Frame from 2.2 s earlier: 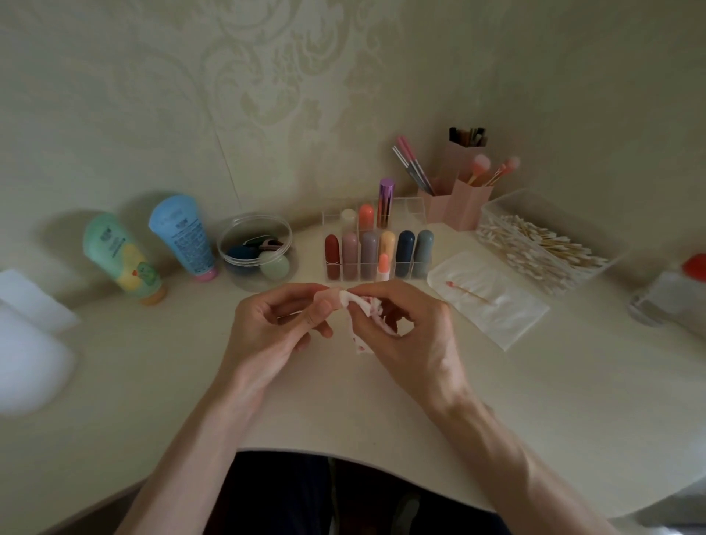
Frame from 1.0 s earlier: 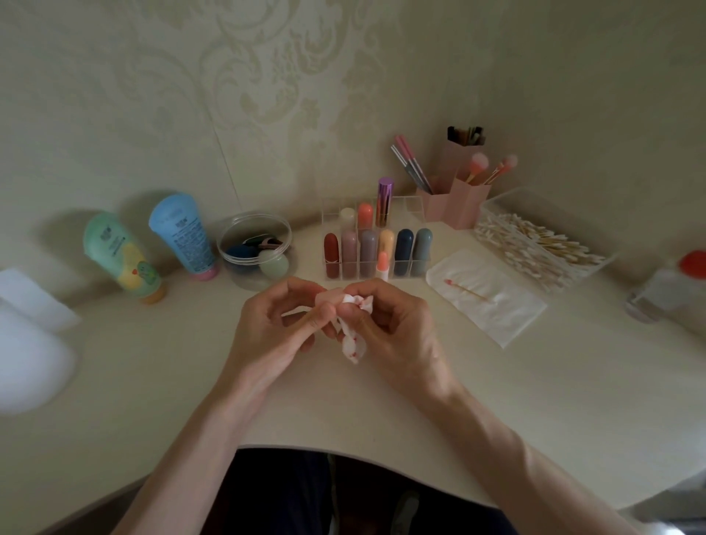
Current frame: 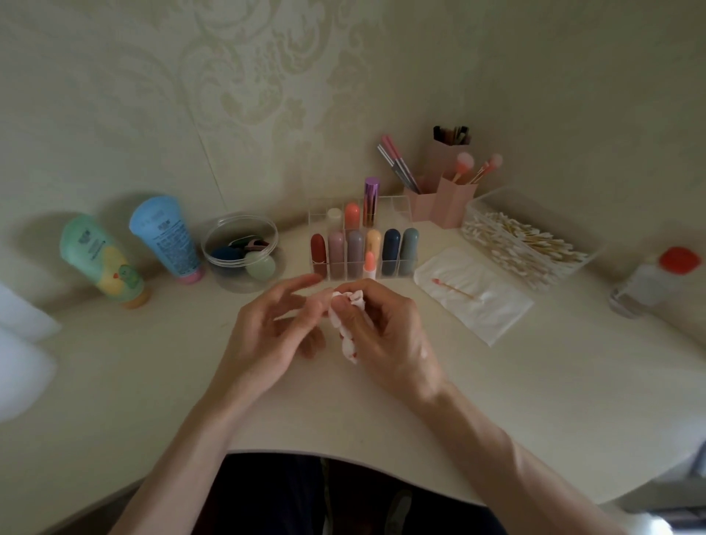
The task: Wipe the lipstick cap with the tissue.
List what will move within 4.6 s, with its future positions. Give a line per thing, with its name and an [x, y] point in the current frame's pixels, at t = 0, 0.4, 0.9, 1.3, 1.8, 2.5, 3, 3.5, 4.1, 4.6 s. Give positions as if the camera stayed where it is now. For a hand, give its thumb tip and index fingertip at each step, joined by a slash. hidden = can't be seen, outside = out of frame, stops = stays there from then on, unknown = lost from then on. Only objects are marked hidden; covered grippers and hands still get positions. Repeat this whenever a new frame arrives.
left hand: [318, 299]/[326, 283] [325, 313]/[324, 291] [330, 318]/[323, 293] [325, 319]/[319, 299] [321, 304]/[323, 292] [312, 294]/[332, 307] [323, 308]/[324, 300] [322, 310]/[324, 300] [322, 318]/[316, 298] [320, 313]/[321, 294]

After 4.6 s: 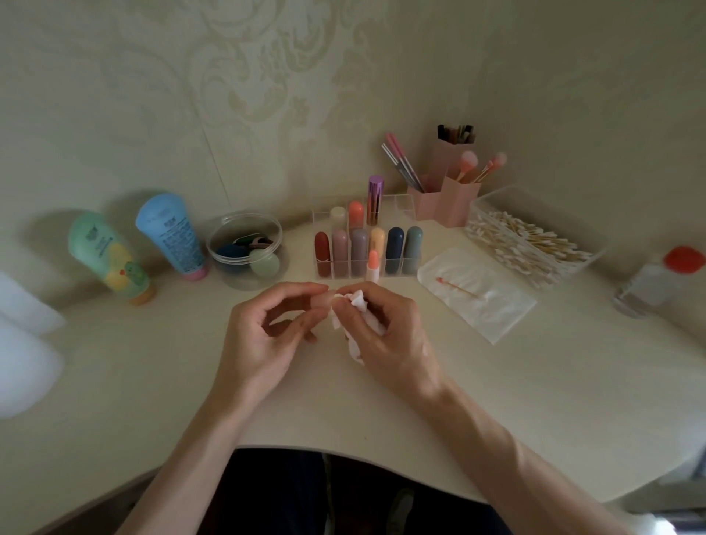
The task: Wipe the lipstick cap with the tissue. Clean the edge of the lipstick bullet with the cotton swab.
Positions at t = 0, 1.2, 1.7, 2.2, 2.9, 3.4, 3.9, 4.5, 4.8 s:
crumpled stained tissue: [356, 322] [372, 331] stops
pale pink lipstick cap: [321, 301] hidden [296, 292] stops
pale pink lipstick with coral bullet: [373, 267] [373, 267] [374, 272] [384, 273] [358, 273] [356, 274] [360, 282] [351, 282] [354, 282]
lipstick-stained cotton swab: [461, 289] [461, 289] [461, 289] [463, 285] [393, 280] [379, 287] [379, 294] stops
left hand: [323, 310]/[325, 292] [289, 295]/[295, 271] [387, 277]/[370, 279] [395, 279]/[381, 283] [358, 303]/[355, 285] [367, 304]/[357, 283] [361, 300]/[373, 280] [360, 305]/[352, 288] [355, 299]/[358, 292]
right hand: [344, 300]/[335, 309] [383, 286]/[383, 289] [460, 291]/[463, 276] [472, 284]/[475, 284] [386, 284]/[380, 279] [378, 290]/[372, 290] [379, 295]/[370, 284] [371, 294]/[363, 290] [373, 293]/[365, 289]

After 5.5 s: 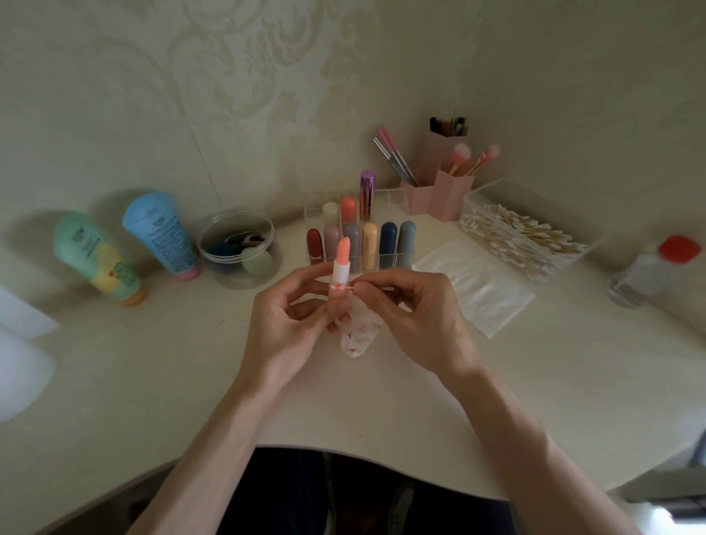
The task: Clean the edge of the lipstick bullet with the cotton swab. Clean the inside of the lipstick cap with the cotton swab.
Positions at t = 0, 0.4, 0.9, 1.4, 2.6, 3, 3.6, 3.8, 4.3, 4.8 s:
pale pink lipstick with coral bullet: [341, 275] [342, 276] [340, 274] [342, 277] [338, 278] [340, 280] [335, 275] [343, 276] [386, 259] [403, 266]
lipstick-stained cotton swab: [362, 287] [362, 287] [362, 286] [361, 289] [359, 289] [359, 291] [371, 280] [394, 270] [460, 246] [459, 245]
left hand: [346, 300]/[340, 271] [350, 302]/[349, 275] [344, 298]/[339, 279] [344, 297]/[347, 270] [348, 304]/[347, 277] [352, 306]/[355, 273] [341, 295]/[346, 278] [350, 298]/[349, 277] [394, 266]/[388, 279] [406, 260]/[403, 274]
right hand: [362, 289]/[355, 283] [365, 289]/[357, 284] [366, 289]/[358, 283] [365, 289]/[357, 285] [364, 291]/[356, 284] [363, 292]/[354, 287] [377, 283]/[370, 281] [397, 270]/[390, 270] [465, 245]/[459, 242] [467, 248]/[457, 244]

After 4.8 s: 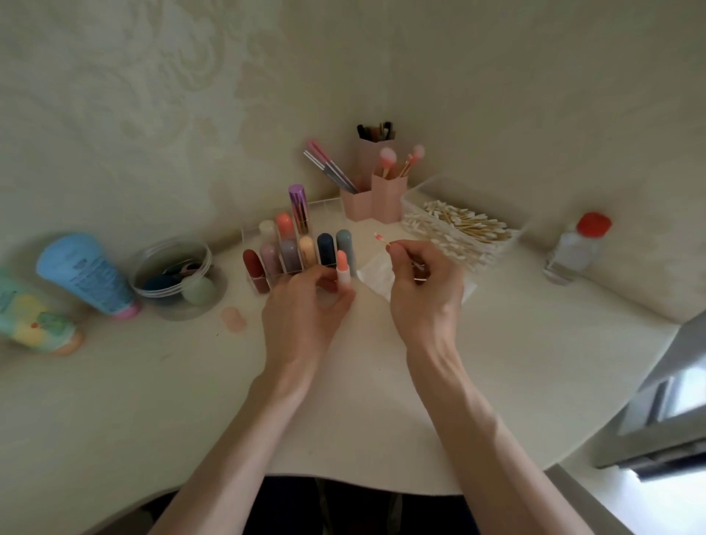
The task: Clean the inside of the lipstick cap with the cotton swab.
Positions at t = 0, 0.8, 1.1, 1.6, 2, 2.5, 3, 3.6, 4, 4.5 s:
pale pink lipstick cap: [233, 319] [223, 317] [219, 316] [240, 315] [245, 321] [240, 322] [245, 326] [236, 323] stops
lipstick-stained cotton swab: [393, 247] [345, 249] [294, 292] [270, 311] [262, 324] [257, 332] [261, 323] [262, 328] stops
left hand: [344, 268]/[345, 282] [230, 310]/[223, 287] [240, 317]/[232, 310] [230, 320]/[237, 310] [238, 321]/[244, 313] [233, 323]/[237, 311] [243, 328]/[245, 314] [229, 324]/[233, 309] stops
right hand: [400, 249]/[390, 246] [356, 249]/[344, 247] [318, 290]/[299, 287] [307, 300]/[291, 303] [289, 318]/[278, 315] [275, 328]/[274, 328] [284, 314]/[285, 319] [285, 325]/[280, 329] [285, 322]/[283, 328] [280, 324]/[274, 325]

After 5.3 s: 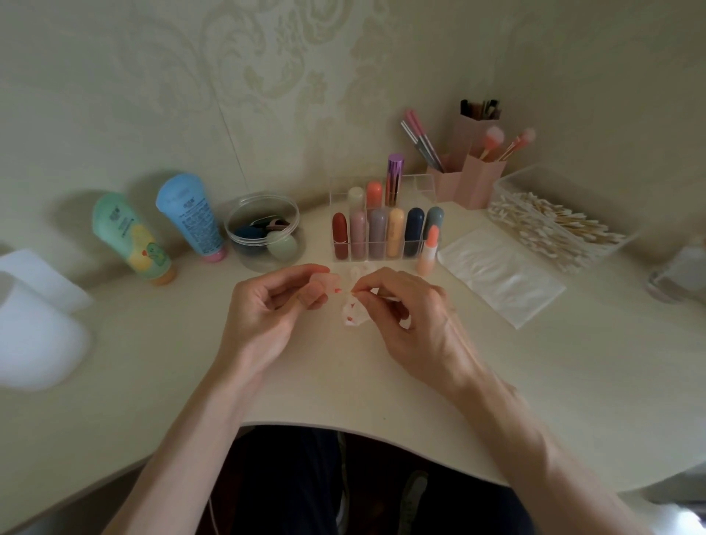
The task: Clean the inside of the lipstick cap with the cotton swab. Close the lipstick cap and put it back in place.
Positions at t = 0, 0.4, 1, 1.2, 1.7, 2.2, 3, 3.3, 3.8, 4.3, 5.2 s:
pale pink lipstick cap: [324, 283] [341, 281] [364, 276] [353, 271] [348, 268] [321, 277] [304, 283] [309, 283] [315, 270] [346, 269] [361, 226]
pale pink lipstick with coral bullet: [429, 250] [429, 250] [429, 250] [429, 250] [397, 258] [359, 275] [362, 277] [367, 282] [374, 268] [380, 270] [379, 242]
lipstick-stained cotton swab: [359, 291] [440, 255] [503, 274] stops
left hand: [320, 283]/[322, 270] [341, 285]/[342, 272] [365, 282]/[364, 271] [356, 275]/[362, 260] [352, 271]/[360, 269] [350, 268]/[362, 274] [358, 268]/[350, 265] [358, 269]/[346, 288] [362, 270]/[351, 249] [353, 271]/[345, 223] [371, 240]/[358, 200]
right hand: [366, 293]/[363, 294] [450, 252]/[448, 250] [485, 263]/[484, 250] [423, 266]/[440, 253] [390, 276]/[396, 269] [364, 295]/[362, 291] [360, 296]/[368, 273] [364, 293]/[389, 282] [373, 283]/[389, 265] [378, 283]/[382, 260] [370, 282]/[397, 229]

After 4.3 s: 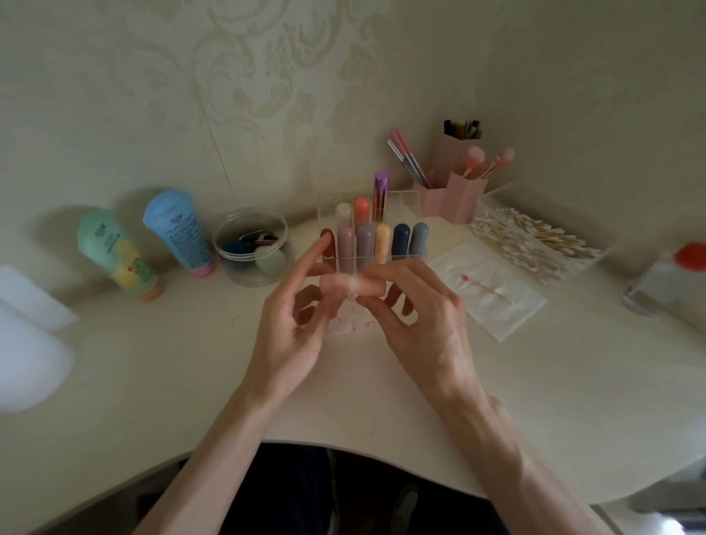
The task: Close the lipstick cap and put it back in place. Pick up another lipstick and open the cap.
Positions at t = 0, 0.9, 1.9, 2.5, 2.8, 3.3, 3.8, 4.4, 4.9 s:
pale pink lipstick cap: [333, 285] [348, 243] [328, 212] stops
pale pink lipstick with coral bullet: [366, 286] [365, 258] [329, 226] stops
cream lipstick tube: [344, 222] [344, 222] [344, 222] [347, 215] [371, 244] [383, 279] [378, 275] stops
cream lipstick cap: [343, 211] [343, 211] [343, 211] [345, 202] [354, 225] [312, 287] [313, 298] [314, 311] [334, 303]
left hand: [340, 286]/[332, 240] [358, 256]/[344, 217] [332, 210]/[330, 203] [348, 203]/[344, 192] [359, 234]/[353, 218] [316, 295]/[314, 277] [328, 297]/[322, 277] [293, 301]/[307, 281] [338, 315]/[338, 294]
right hand: [365, 298]/[368, 276] [357, 297]/[383, 246] [382, 282]/[394, 256] [385, 281]/[395, 256] [370, 288]/[394, 250] [378, 291]/[386, 270] [371, 292]/[383, 275] stops

